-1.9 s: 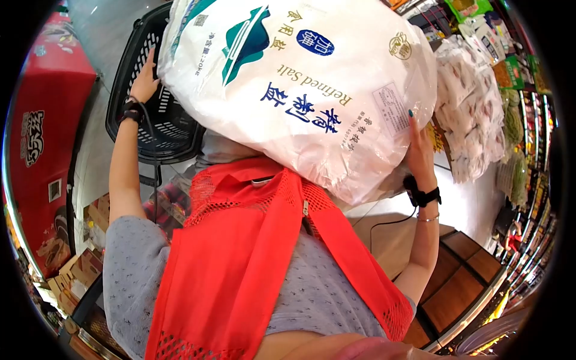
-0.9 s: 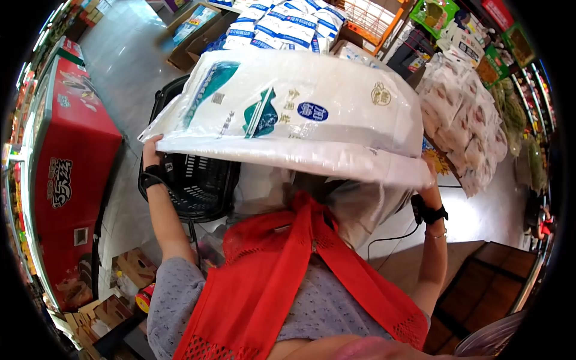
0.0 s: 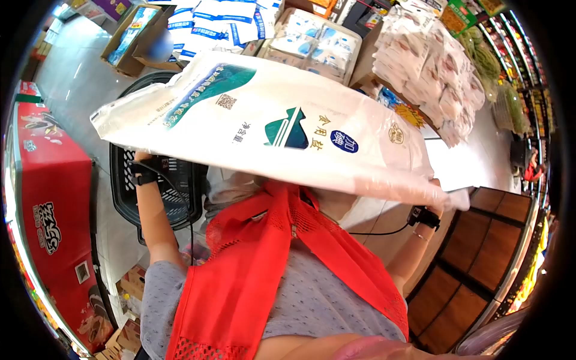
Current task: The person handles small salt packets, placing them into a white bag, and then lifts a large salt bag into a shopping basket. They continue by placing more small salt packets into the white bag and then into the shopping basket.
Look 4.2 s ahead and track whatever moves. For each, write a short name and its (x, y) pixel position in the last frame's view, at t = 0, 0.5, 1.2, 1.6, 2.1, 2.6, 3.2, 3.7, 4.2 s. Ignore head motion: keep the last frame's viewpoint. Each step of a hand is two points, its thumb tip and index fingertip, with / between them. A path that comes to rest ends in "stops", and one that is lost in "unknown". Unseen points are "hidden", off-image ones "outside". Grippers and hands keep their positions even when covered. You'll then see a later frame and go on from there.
large white refined salt sack: (284, 130) (289, 154) (315, 103) (331, 97) (314, 115) (305, 132) (310, 128) (314, 133) (321, 138)
left hand: (163, 133)/(160, 112) (188, 127)/(195, 116) (191, 93)/(195, 97) (195, 69)/(200, 67) (185, 93)/(187, 92) (186, 131)/(179, 129) (355, 165)/(356, 130) (356, 166)/(369, 146) (366, 199)/(381, 162)
right hand: (423, 187)/(426, 182) (430, 188)/(430, 182) (439, 164)/(436, 159) (452, 157)/(449, 154) (439, 174)/(436, 170) (422, 173)/(415, 182) (422, 167)/(415, 179) (422, 182)/(417, 177) (417, 181)/(420, 168)

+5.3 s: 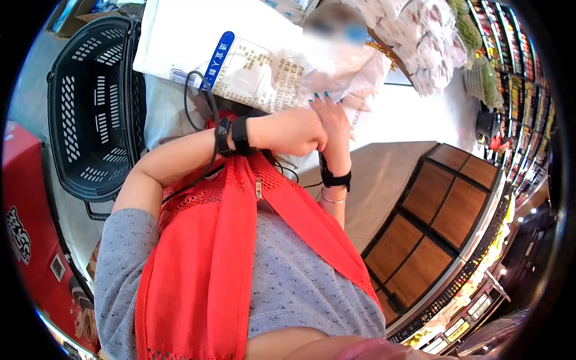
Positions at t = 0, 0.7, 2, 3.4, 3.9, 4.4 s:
large white refined salt sack: (263, 65) (270, 62) (304, 76) (332, 68) (336, 80) (333, 79)
left hand: (309, 142)/(322, 142) (338, 104)/(336, 65) (262, 62)/(251, 36) (343, 100)/(340, 66) (336, 118)/(351, 88) (334, 115)/(343, 89)
right hand: (320, 117)/(315, 106) (357, 128)/(366, 114) (324, 122)/(327, 95) (311, 122)/(307, 102) (311, 140)/(311, 125) (340, 79)/(349, 58)

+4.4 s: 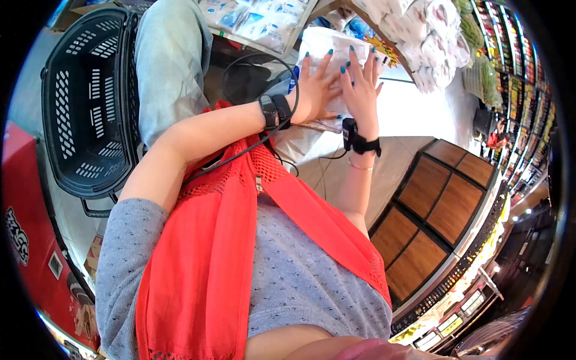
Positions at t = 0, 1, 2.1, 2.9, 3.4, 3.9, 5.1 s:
large white refined salt sack: (335, 74) (344, 77) (278, 81) outside outside outside outside
left hand: (334, 111)/(345, 84) (317, 107)/(325, 85) (231, 79)/(259, 40) outside outside outside outside
right hand: (343, 74)/(352, 54) (367, 75)/(394, 65) (309, 101)/(305, 85) (338, 95)/(360, 72) (321, 95)/(347, 67) (324, 84)/(346, 58) (322, 81)/(344, 55)

